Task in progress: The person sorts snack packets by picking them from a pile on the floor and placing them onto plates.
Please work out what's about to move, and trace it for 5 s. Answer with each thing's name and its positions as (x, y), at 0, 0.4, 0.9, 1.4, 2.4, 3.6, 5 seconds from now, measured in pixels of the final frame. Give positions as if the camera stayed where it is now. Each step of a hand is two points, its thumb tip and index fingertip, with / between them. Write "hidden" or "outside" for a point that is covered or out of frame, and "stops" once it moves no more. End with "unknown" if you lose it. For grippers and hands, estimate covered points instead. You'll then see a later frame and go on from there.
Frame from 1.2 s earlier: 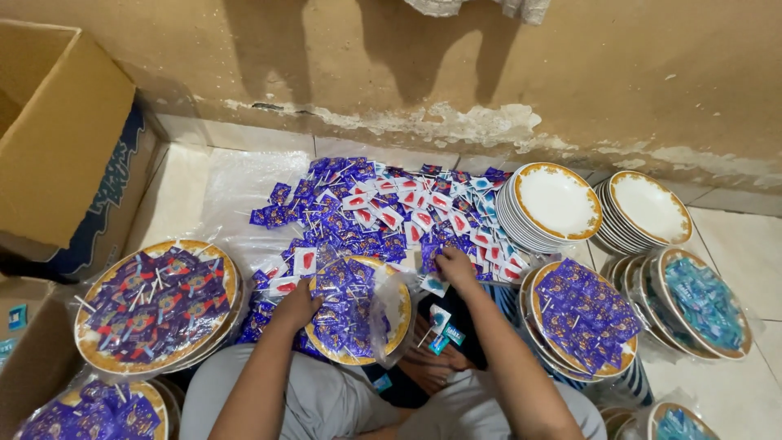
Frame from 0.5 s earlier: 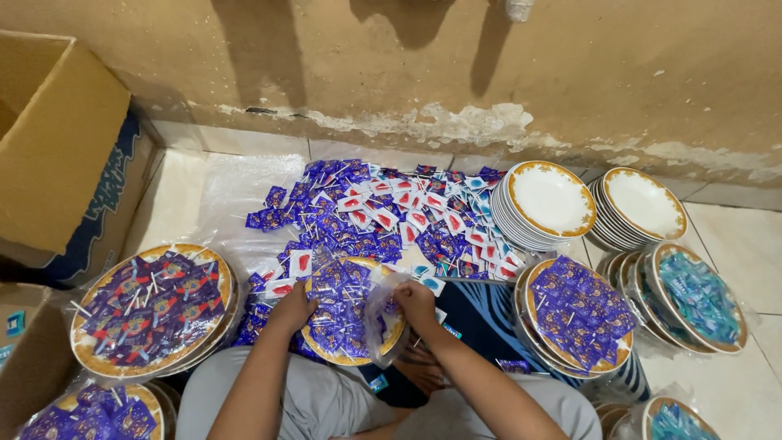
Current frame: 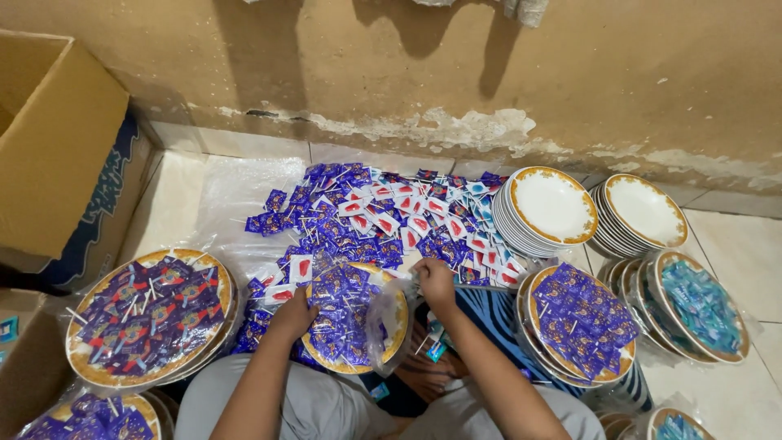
purple lollipop packet: hidden hidden (410, 255) (431, 321) hidden hidden hidden
purple lollipop packet: hidden hidden hidden hidden hidden (428, 260) (389, 305)
right hand: (423, 268)/(414, 269) (376, 250)/(368, 250) (424, 249)/(414, 244) (435, 326)/(435, 309) (385, 298)/(386, 292) (437, 253)/(428, 250) (401, 289)/(407, 276)

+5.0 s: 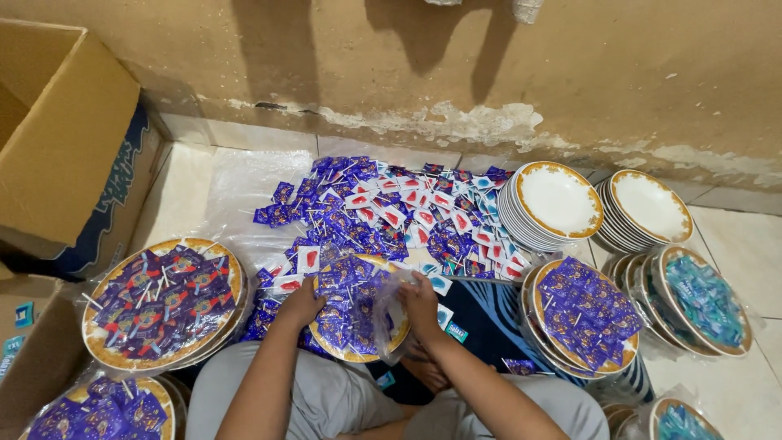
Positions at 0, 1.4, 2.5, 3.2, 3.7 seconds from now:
purple lollipop packet: hidden (432, 243) (398, 305) hidden hidden
right hand: (405, 286)/(412, 273) (429, 256)/(435, 249) (402, 299)/(398, 292) (446, 258)/(442, 254) (444, 263)/(447, 253)

